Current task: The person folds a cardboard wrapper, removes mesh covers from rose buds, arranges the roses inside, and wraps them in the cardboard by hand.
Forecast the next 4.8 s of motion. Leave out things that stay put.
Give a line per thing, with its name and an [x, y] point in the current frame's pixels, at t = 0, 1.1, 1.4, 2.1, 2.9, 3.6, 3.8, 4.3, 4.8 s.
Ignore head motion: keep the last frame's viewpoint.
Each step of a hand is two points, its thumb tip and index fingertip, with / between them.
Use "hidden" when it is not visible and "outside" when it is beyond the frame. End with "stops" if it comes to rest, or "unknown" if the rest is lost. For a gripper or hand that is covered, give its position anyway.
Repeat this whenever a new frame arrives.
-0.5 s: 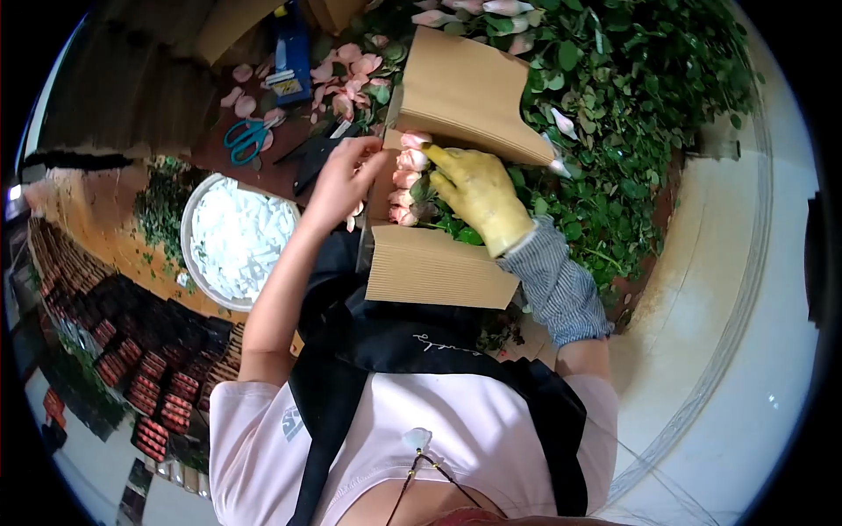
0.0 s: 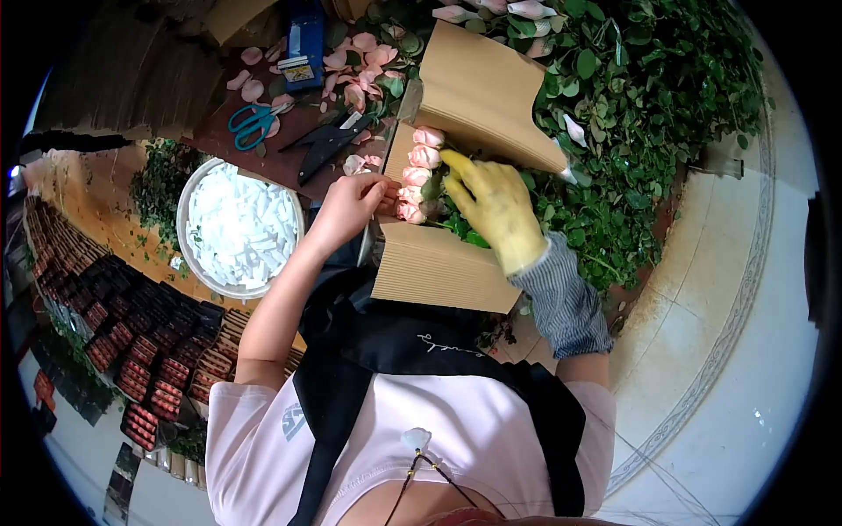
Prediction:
brown corrugated cardboard wrapper: [482, 95] [482, 95] [482, 95] [482, 95] [482, 95] [549, 72] [543, 135] [472, 230] [452, 227]
bunch of pink roses: [426, 180] [420, 177] [418, 177] [423, 172] [422, 170] [443, 170] [436, 192] [403, 233] hidden
left hand: [384, 184]/[392, 188] [453, 221]/[441, 202] [458, 217]/[443, 200] [453, 205]/[438, 189] [461, 216]/[437, 209] [462, 217]/[438, 200] [461, 217]/[435, 201] [414, 251]/[424, 222] [265, 9]/outside
right hand: [448, 186]/[452, 166] [474, 208]/[457, 185] [479, 169]/[477, 151] [449, 164]/[469, 165] [447, 163]/[444, 147] [676, 172]/[658, 130] [626, 146]/[617, 122] [455, 203]/[447, 156] [448, 207]/[448, 156]

